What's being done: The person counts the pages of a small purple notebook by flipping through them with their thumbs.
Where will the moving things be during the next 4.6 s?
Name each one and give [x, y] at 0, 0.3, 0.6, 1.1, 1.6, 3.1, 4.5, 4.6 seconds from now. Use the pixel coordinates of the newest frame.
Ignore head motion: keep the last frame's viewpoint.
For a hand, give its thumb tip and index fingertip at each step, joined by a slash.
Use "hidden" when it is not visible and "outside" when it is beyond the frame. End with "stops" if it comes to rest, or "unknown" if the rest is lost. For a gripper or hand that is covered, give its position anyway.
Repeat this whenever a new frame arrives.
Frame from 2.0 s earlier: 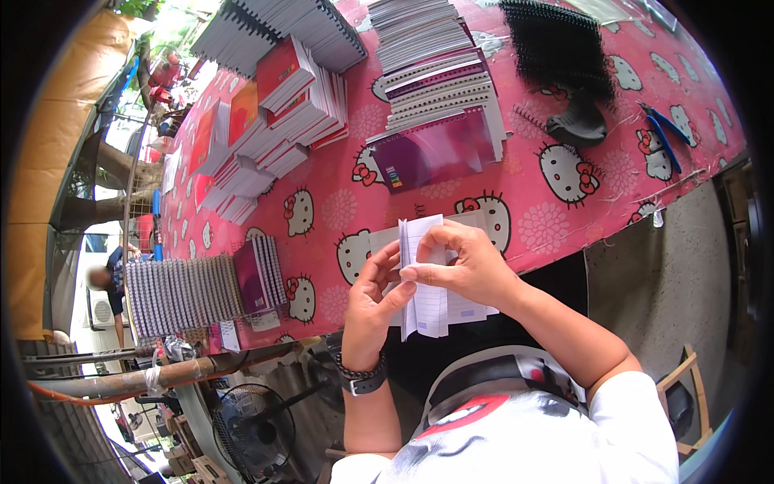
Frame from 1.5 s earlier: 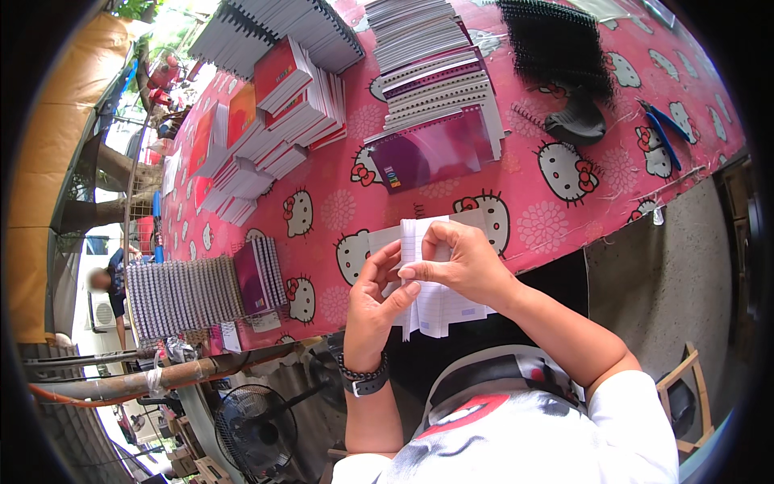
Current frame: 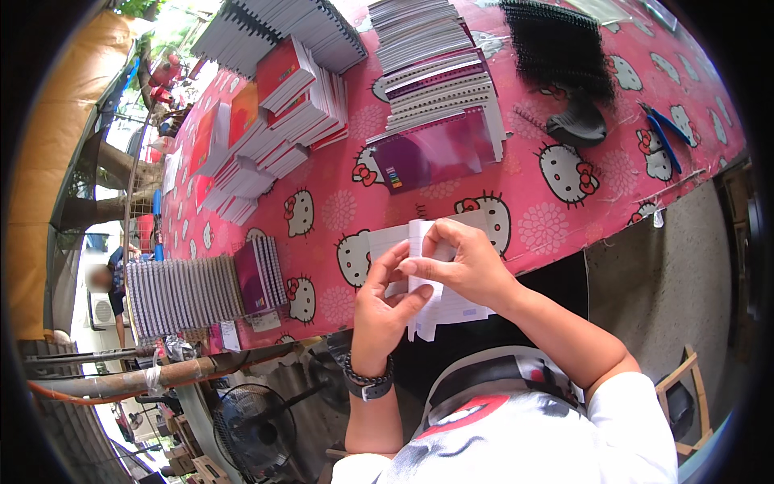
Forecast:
left hand: [431, 289]/[407, 244] [377, 270]/[348, 244] [407, 284]/[388, 241] [426, 288]/[401, 239] [413, 289]/[391, 241] [403, 290]/[392, 247] [414, 292]/[396, 246] [415, 292]/[396, 246]
right hand: [407, 270]/[426, 252] [429, 255]/[431, 243] [433, 255]/[429, 241] [413, 269]/[422, 257] [402, 272]/[413, 258] stops

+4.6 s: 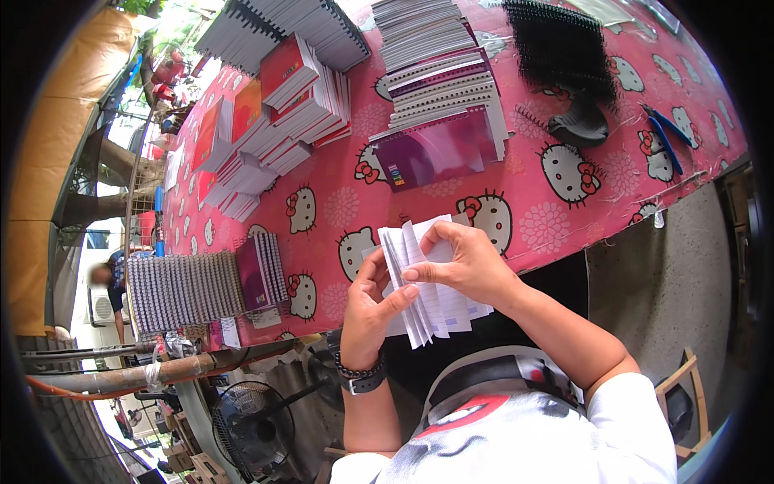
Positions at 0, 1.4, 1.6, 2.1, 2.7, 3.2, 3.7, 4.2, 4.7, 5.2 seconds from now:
small purple spiral notebook: [423, 281] [425, 279] [427, 278] [423, 285] [424, 275] [423, 270] [419, 270] [470, 223] [513, 255] [503, 239]
left hand: [416, 290]/[398, 244] [425, 288]/[399, 240] [414, 283]/[400, 244] [415, 279]/[408, 252] [389, 301]/[358, 280] [357, 276]/[366, 261] [396, 327]/[396, 321] [469, 302]/[434, 278] [490, 323]/[490, 334] [480, 304]/[483, 314]
right hand: [405, 275]/[430, 255] [428, 259]/[420, 250] [428, 264]/[426, 251] [439, 270]/[444, 265] [454, 241]/[453, 238] [456, 235]/[451, 228] [460, 237]/[447, 226] [501, 210]/[472, 202] [511, 193]/[512, 203] [490, 187]/[491, 200]

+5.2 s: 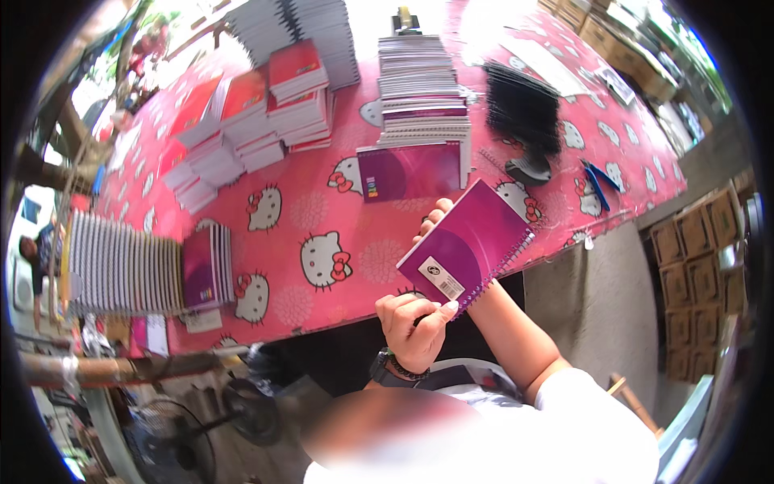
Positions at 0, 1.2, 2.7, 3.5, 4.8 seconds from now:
small purple spiral notebook: [467, 248] [416, 231] [374, 269] [362, 221] [350, 267]
left hand: [444, 304]/[453, 309] [403, 283]/[388, 276] [335, 277]/[318, 242] [327, 247]/[311, 228] [330, 272]/[322, 252]
right hand: [456, 207]/[455, 218] [462, 201]/[437, 208] [401, 263]/[402, 243] [408, 236]/[390, 224] [389, 289]/[365, 264]

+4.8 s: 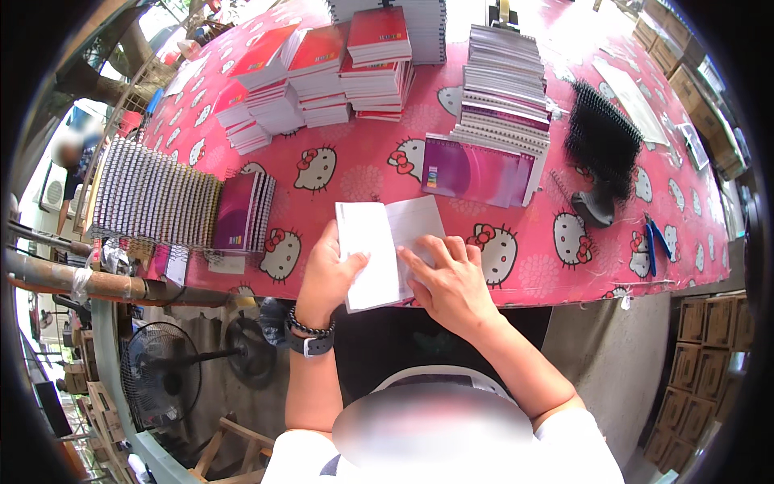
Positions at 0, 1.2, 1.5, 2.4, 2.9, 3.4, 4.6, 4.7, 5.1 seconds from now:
small purple spiral notebook: [389, 252] [378, 243] [380, 246] [391, 262] [422, 275] [423, 282] stops
left hand: [367, 250]/[364, 228] [358, 266]/[353, 260] [352, 261]/[352, 256] [391, 303]/[398, 261] [436, 275]/[418, 227] [400, 264]/[408, 231] [428, 277]/[417, 240] [427, 278]/[417, 240] [421, 275]/[415, 243]
right hand: [421, 284]/[405, 253] [383, 292]/[377, 274] [393, 298]/[383, 280] [419, 258]/[419, 238] [430, 248]/[425, 238] [415, 253]/[421, 237] [421, 259]/[430, 233] stops

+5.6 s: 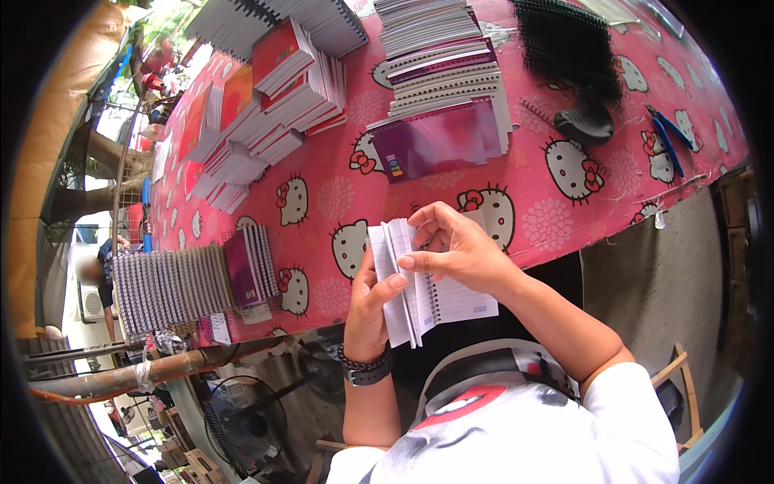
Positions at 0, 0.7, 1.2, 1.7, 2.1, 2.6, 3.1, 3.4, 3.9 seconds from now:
left hand: [400, 276]/[400, 236] [401, 276]/[401, 238] [419, 278]/[405, 237] [413, 277]/[403, 235] [407, 277]/[405, 238] [392, 278]/[399, 241] unknown
right hand: [400, 262]/[413, 225] [412, 254]/[416, 229] [402, 262]/[427, 239] [403, 261]/[427, 238] [405, 259]/[425, 240] [393, 265]/[422, 240] [391, 266]/[421, 240] [392, 266]/[422, 241] [406, 256]/[413, 228]

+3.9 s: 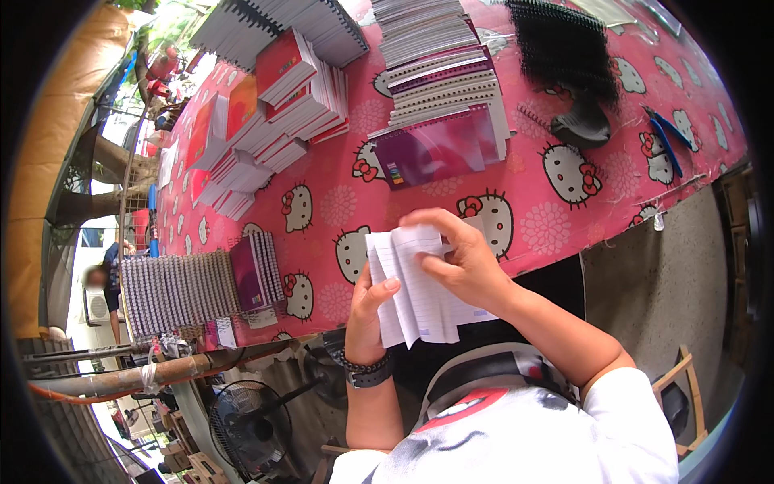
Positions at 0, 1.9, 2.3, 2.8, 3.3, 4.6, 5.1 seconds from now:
left hand: [393, 281]/[400, 247] [426, 283]/[416, 248] [441, 288]/[418, 250] [432, 289]/[400, 237] [410, 297]/[389, 243] [404, 297]/[386, 246] [402, 297]/[389, 249]
right hand: [406, 261]/[413, 234] [426, 260]/[439, 244] [441, 249]/[439, 232] [408, 271]/[417, 254] [397, 281]/[413, 257] [389, 287]/[411, 255] [391, 286]/[412, 255]

